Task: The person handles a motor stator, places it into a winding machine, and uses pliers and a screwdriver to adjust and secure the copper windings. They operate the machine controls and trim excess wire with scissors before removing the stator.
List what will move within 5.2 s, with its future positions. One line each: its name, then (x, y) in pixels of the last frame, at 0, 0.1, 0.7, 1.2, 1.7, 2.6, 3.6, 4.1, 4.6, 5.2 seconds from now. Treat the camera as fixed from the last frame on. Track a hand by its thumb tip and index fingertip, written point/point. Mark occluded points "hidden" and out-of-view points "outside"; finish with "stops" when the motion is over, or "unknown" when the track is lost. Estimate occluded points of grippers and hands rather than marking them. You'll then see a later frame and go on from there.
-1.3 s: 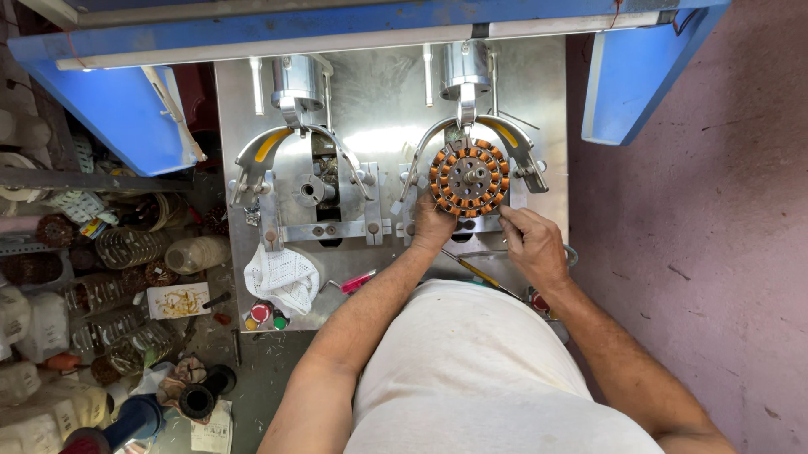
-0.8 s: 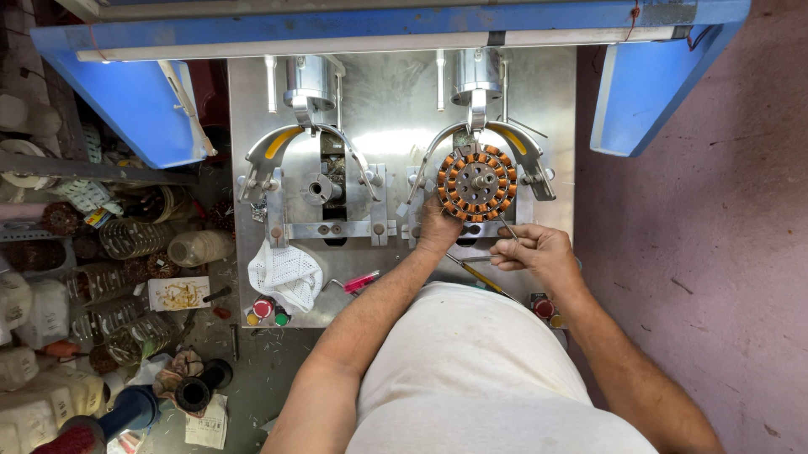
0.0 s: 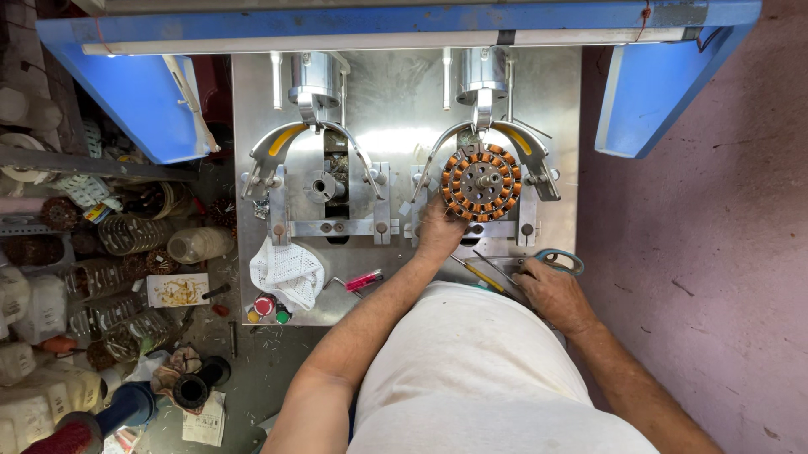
copper-wound motor stator with shaft: (481, 182) (481, 183) (471, 176) (489, 219) (430, 303) (434, 327) (422, 331) (393, 377) (355, 410) (241, 446)
thin metal hex key: (494, 266) (452, 274) stops
blue-handled scissors: (547, 260) (547, 260) (547, 260) (547, 260) (547, 260) (547, 260) (547, 260) (547, 260) (547, 260) (505, 267)
left hand: (470, 211)/(466, 194) (472, 208)/(466, 193) (462, 199)/(466, 192) (441, 206)/(451, 191) (430, 295)/(422, 262) (442, 327)/(426, 283) (426, 338)/(417, 292) (344, 364)/(367, 342) (318, 405)/(332, 384) outside/(225, 427)
right hand: (519, 288)/(514, 276) (512, 293)/(511, 275) (466, 179)/(478, 170) (500, 247)/(516, 229) (441, 371)/(438, 344) (494, 346)/(490, 332) (458, 282)/(449, 275) (454, 315)/(450, 307) (470, 291)/(469, 286) (507, 280)/(507, 268)

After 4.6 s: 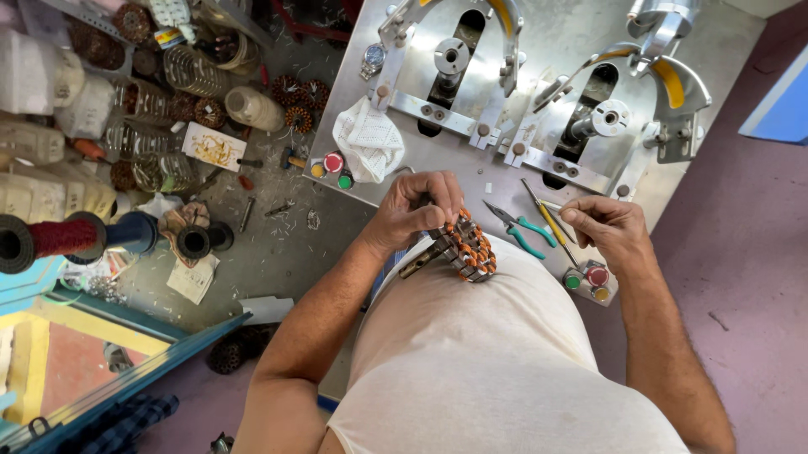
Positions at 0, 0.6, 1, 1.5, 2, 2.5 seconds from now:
copper-wound motor stator with shaft: (463, 245) (341, 235) (227, 221) (209, 201) (237, 188) (267, 182)
blue-handled scissors: (559, 209) (582, 217) (609, 232) (533, 240) (525, 254) (531, 245)
left hand: (438, 221)/(439, 220) (291, 217)/(323, 218) (175, 201)/(225, 200) (153, 181)/(205, 183) (173, 168)/(222, 171) (205, 158)/(252, 165)
right hand: (565, 212)/(564, 209) (590, 226)/(595, 215) (587, 216)/(591, 215) (505, 201)/(516, 193) (528, 204)/(532, 203) (522, 237)/(527, 229)

